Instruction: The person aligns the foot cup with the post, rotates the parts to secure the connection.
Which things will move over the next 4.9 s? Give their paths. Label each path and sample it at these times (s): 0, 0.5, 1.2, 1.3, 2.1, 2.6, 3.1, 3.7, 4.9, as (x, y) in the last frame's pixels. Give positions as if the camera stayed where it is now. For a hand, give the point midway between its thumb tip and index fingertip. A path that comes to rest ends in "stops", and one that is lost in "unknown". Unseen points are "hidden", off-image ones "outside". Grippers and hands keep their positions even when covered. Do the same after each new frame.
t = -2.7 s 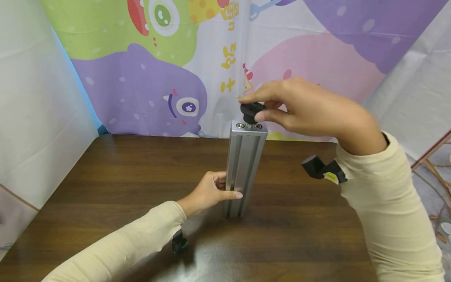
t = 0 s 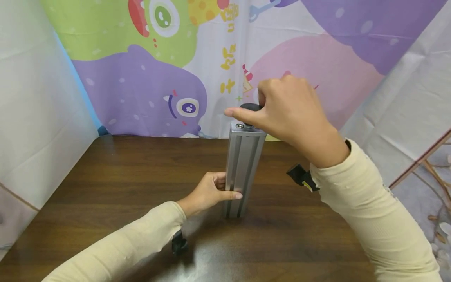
black foot cup: (251, 108) (249, 117) (250, 108) (251, 108) (250, 115) (251, 108) (250, 115) (252, 109) (250, 109)
right hand: (246, 116) (246, 113) (246, 114) (247, 113) (243, 113) (246, 116) (243, 106) (249, 118) (243, 116)

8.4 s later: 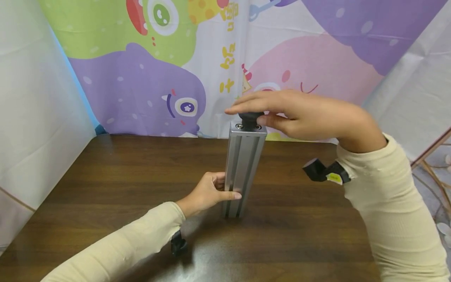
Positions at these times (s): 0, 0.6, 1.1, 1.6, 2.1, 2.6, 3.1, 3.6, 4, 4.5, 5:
black foot cup: (249, 118) (249, 111) (250, 114) (250, 112) (251, 110) (250, 119) (250, 111) (250, 118) (249, 116) (250, 116) (275, 103)
silver aluminum post: (242, 168) (242, 168) (242, 167) (242, 168) (241, 168) (241, 168) (242, 168) (242, 168) (242, 168) (243, 168) (253, 160)
right hand: (240, 117) (242, 118) (240, 114) (243, 120) (246, 118) (240, 119) (243, 116) (238, 116) (239, 117) (241, 116) (265, 105)

